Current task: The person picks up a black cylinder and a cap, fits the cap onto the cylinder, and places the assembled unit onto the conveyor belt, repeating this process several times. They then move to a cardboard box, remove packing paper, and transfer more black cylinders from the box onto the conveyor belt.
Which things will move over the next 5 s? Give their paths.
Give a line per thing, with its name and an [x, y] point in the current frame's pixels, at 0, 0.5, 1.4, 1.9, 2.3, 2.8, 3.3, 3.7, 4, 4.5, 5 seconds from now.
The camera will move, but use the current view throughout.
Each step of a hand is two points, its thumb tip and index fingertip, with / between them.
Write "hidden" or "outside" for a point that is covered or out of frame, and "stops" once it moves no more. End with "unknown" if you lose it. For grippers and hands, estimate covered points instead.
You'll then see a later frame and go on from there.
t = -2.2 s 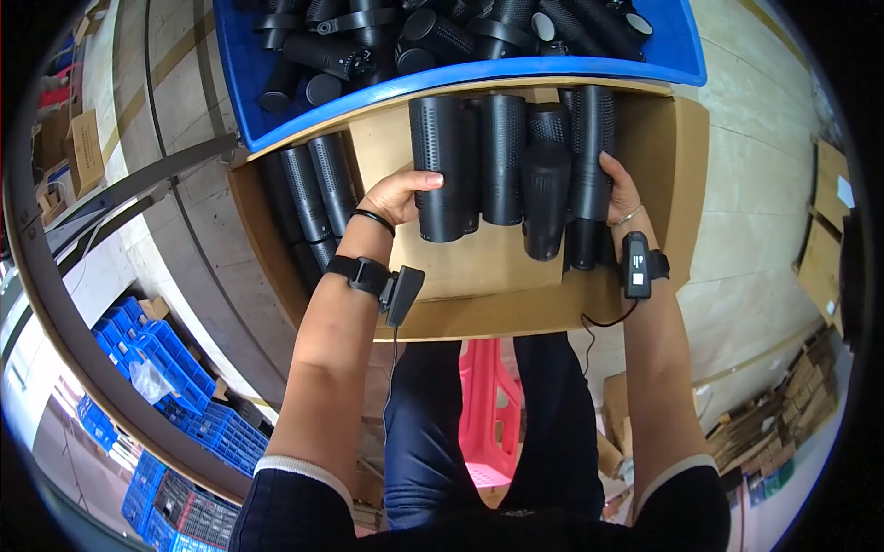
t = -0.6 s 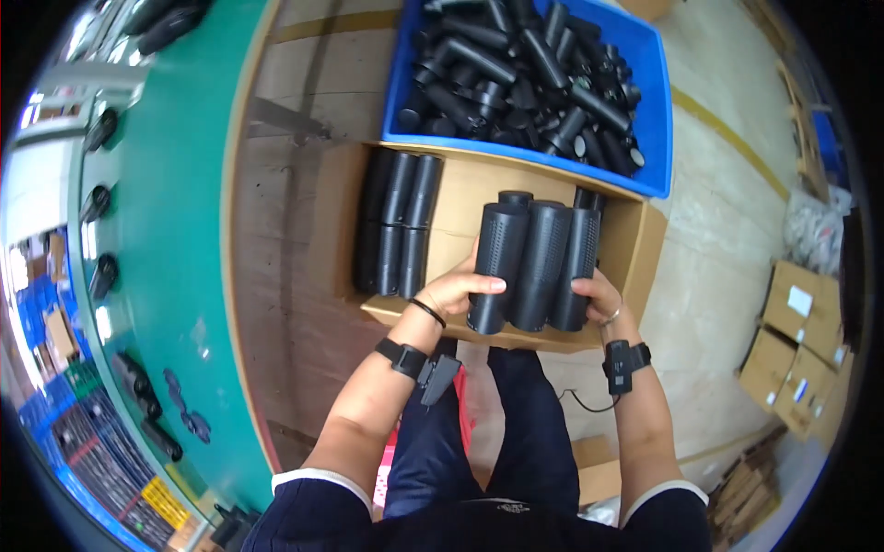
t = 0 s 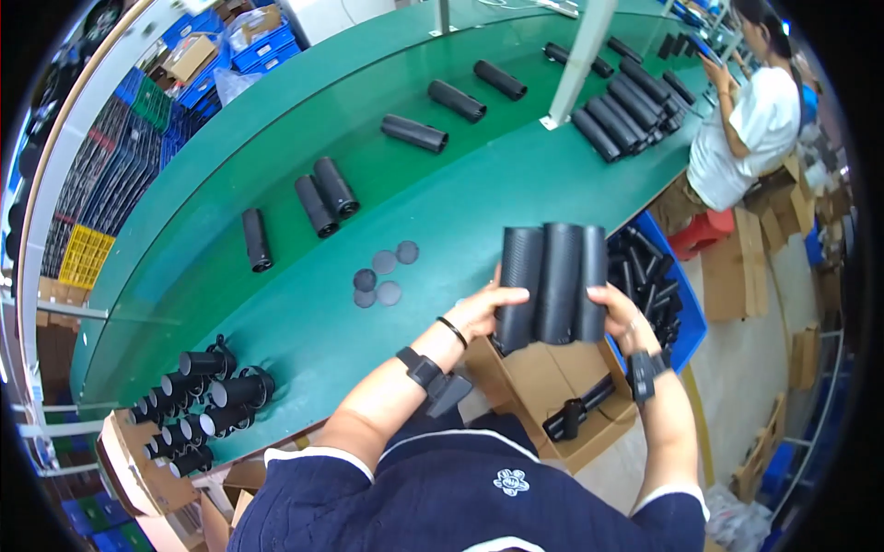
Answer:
bunch of black cylinders: [552, 284] [479, 210] [469, 227] [433, 235] stops
black cylinder: hidden hidden [521, 173] [457, 195] [344, 321] [351, 351] [359, 334] [331, 353] [328, 347] [329, 336] [339, 334]
round black cap: hidden hidden hidden hidden hidden [362, 327] [369, 319] [347, 309] stops
round black cap: [365, 279] [365, 279] [365, 279] [365, 279] [365, 279] [365, 279] [365, 279] [365, 279] [378, 273] [317, 301] [333, 284]
left hand: [535, 284]/[536, 255] [456, 221]/[459, 216] [436, 262]/[397, 253] [428, 247]/[398, 219] [356, 303]/[347, 281] [375, 340]/[359, 321] [378, 342]/[356, 321] [344, 345]/[330, 322] [340, 346]/[323, 322] [342, 343]/[338, 307] [356, 337]/[340, 305]
right hand: [598, 279]/[579, 267] [507, 199]/[495, 194] [515, 181]/[525, 160] [467, 215]/[461, 170] [366, 270]/[353, 263] [360, 326]/[348, 319] [364, 309]/[352, 310] [375, 252]/[370, 251] [389, 252]/[390, 251] [346, 286]/[334, 275] [362, 275]/[341, 269]

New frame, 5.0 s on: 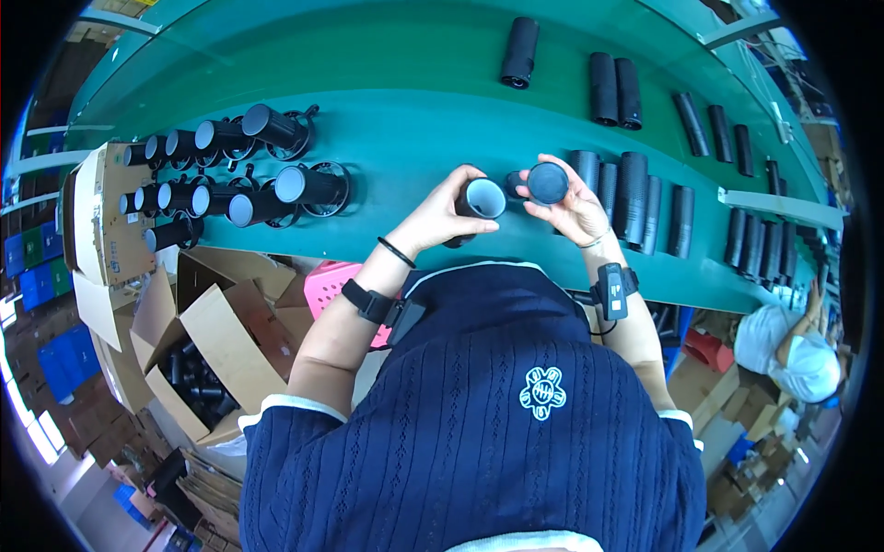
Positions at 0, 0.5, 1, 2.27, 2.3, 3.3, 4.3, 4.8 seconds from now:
black cylinder: [474, 210] [480, 212] [481, 208] [479, 206] [479, 206] [445, 204] [476, 211] [481, 206]
round black cap: [547, 182] [494, 202] [494, 199] [488, 203] [488, 204] [491, 158] stops
round black cap: hidden hidden hidden hidden hidden [534, 170] [544, 187] [496, 198]
left hand: [493, 228]/[494, 182] [505, 234]/[501, 185] [511, 221]/[503, 193] [507, 229]/[488, 163] [506, 232]/[486, 163] [469, 209]/[454, 173] [497, 229]/[494, 182] [501, 230]/[493, 181]
right hand: [569, 194]/[536, 157] [509, 225]/[492, 182] [514, 219]/[495, 186] [491, 206]/[484, 183] [492, 210]/[485, 182] [526, 171]/[529, 168] [570, 197]/[533, 161] [507, 221]/[493, 178]

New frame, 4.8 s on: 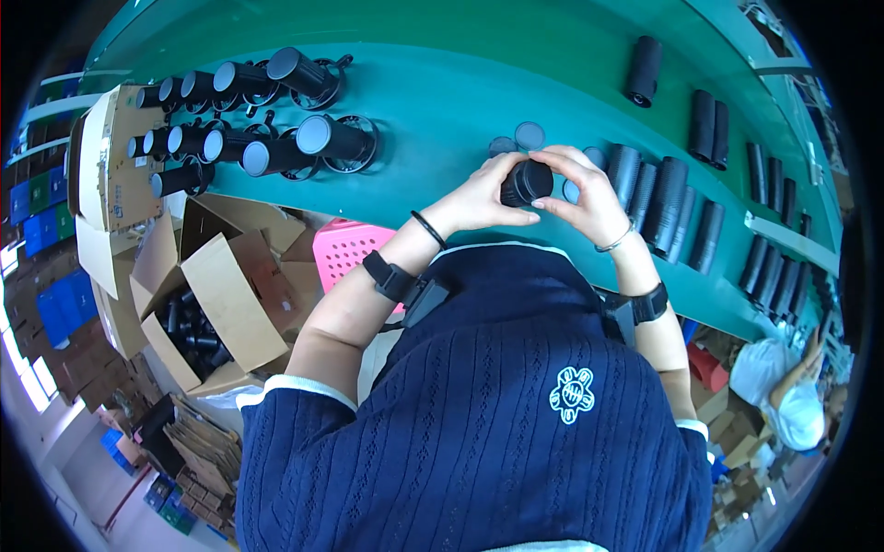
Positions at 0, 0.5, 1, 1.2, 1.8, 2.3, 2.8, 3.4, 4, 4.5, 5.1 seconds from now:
black cylinder: [519, 186] [512, 187] [509, 188] [508, 188] [500, 186] [550, 179] [610, 61] [669, 59] stops
black cylinder: [706, 236] [706, 236] [706, 236] [706, 236] [706, 236] [706, 236] [706, 236] [706, 236] [609, 165] [531, 193] [510, 181]
round black cap: [535, 179] [535, 182] [534, 182] [530, 181] [512, 182] hidden hidden hidden hidden hidden hidden
left hand: [534, 214]/[531, 161] [544, 206]/[533, 167] [542, 204]/[533, 171] [539, 202]/[531, 170] [525, 198]/[521, 158] [508, 195]/[501, 140] [453, 58]/[476, 63] [478, 105]/[487, 110] [620, 181]/[612, 130] [544, 219]/[545, 165] [525, 169]/[521, 145]
right hand: [543, 205]/[535, 158] [547, 207]/[532, 169] [542, 207]/[528, 168] [538, 208]/[528, 168] [523, 203]/[515, 166] [490, 175]/[480, 163] [559, 110]/[585, 66] [679, 158]/[693, 152] [629, 216]/[656, 165] [569, 179]/[550, 164] [535, 162]/[520, 144]

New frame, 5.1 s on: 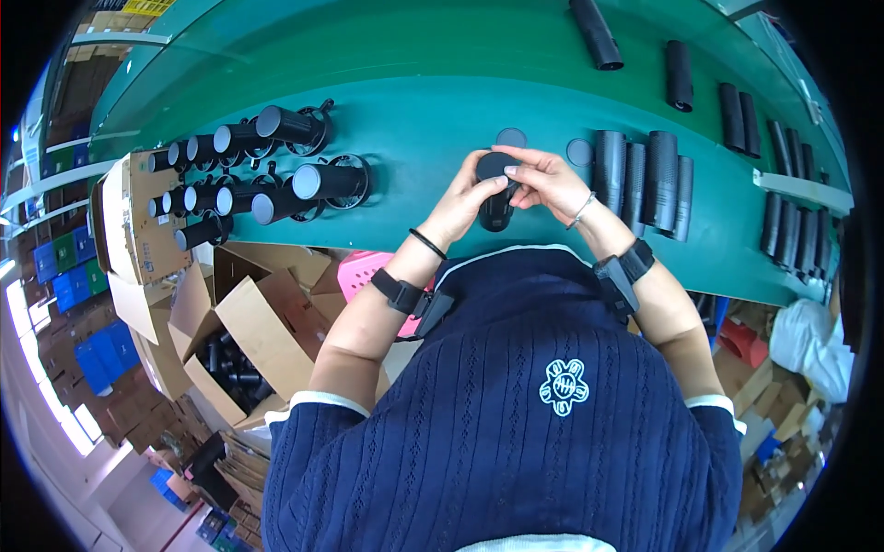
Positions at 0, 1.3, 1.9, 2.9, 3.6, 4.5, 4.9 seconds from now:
black cylinder: [496, 190] [556, 22] stops
black cylinder: [662, 181] [661, 179] [523, 171] [501, 193] [477, 209] [489, 211] [484, 220]
round black cap: hidden hidden [523, 162] [507, 186] [480, 194] [508, 202] [510, 213]
left hand: [503, 177]/[499, 153] [439, 395]/[571, 280] [546, 212]/[537, 146] [523, 211]/[498, 170] [494, 214]/[487, 182] [519, 230]/[501, 191] [516, 240]/[499, 202]
right hand: [512, 168]/[497, 153] [649, 163]/[689, 141] [543, 208]/[543, 150] [517, 180]/[506, 169] [496, 195]/[482, 175] [521, 212]/[511, 185] [521, 222]/[511, 196]

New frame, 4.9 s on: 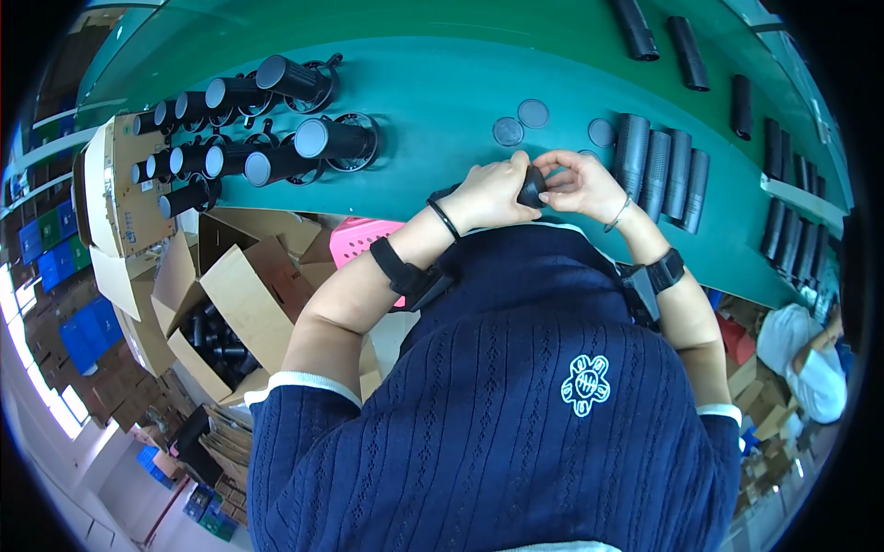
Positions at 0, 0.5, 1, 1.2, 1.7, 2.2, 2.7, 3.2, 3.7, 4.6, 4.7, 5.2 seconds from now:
black cylinder: [506, 192] [513, 180] [523, 176] [519, 180] [532, 177] [527, 184] [536, 181] [538, 185] [512, 184] [533, 184] [538, 182] [536, 176]
round black cap: [533, 186] [532, 171] hidden hidden hidden hidden [553, 164] [554, 180] [553, 184] [551, 179] [552, 169] [549, 164]
left hand: [536, 215]/[520, 174] [543, 206]/[527, 160] [653, 378]/[636, 337] [655, 402]/[643, 359] [664, 399]/[647, 361] [673, 355]/[647, 325] [558, 195]/[546, 159] [549, 208]/[541, 174] [533, 203]/[532, 172] [542, 208]/[536, 171] [552, 198]/[540, 160] [551, 196]/[535, 163]
right hand: [547, 197]/[535, 169] [553, 189]/[532, 153] [549, 166]/[539, 136] [545, 172]/[538, 141] [561, 172]/[552, 139] [563, 177]/[560, 137] [552, 193]/[549, 140] [560, 200]/[553, 155] [560, 194]/[549, 165] [555, 195]/[547, 162] [558, 189]/[551, 149] [543, 193]/[545, 145]

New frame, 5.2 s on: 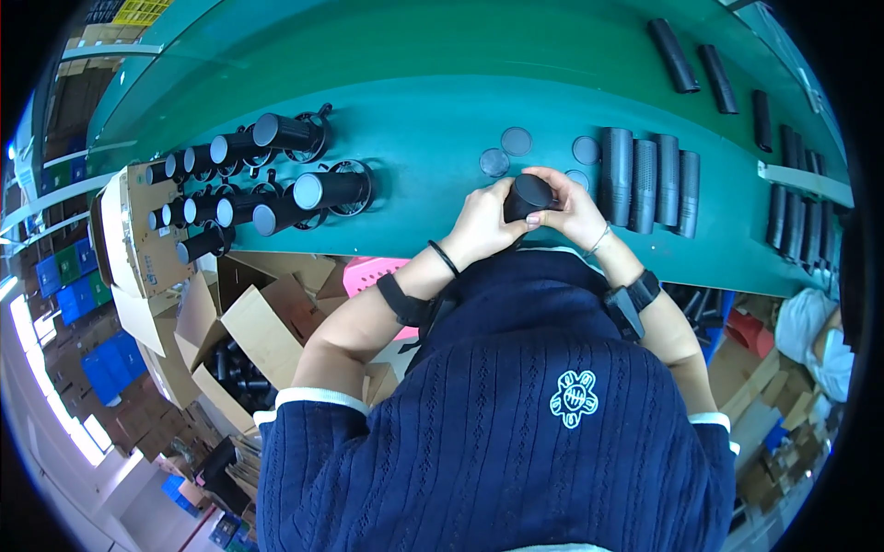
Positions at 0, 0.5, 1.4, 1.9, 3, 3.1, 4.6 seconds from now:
black cylinder: [521, 204] [520, 206] [494, 207] [471, 182] [503, 189] [502, 189] [484, 203]
round black cap: [532, 192] [528, 196] [541, 192] [539, 164] [555, 170] [547, 169] [516, 194]
left hand: [536, 223]/[519, 191] [537, 230]/[523, 190] [523, 227]/[511, 189] [503, 194]/[504, 151] [518, 217]/[508, 166] [518, 216]/[507, 165] [524, 216]/[513, 183]
right hand: [529, 221]/[527, 173] [521, 224]/[524, 180] [541, 212]/[532, 172] [591, 155]/[589, 138] [565, 177]/[538, 146] [556, 189]/[535, 152] [522, 227]/[505, 184]

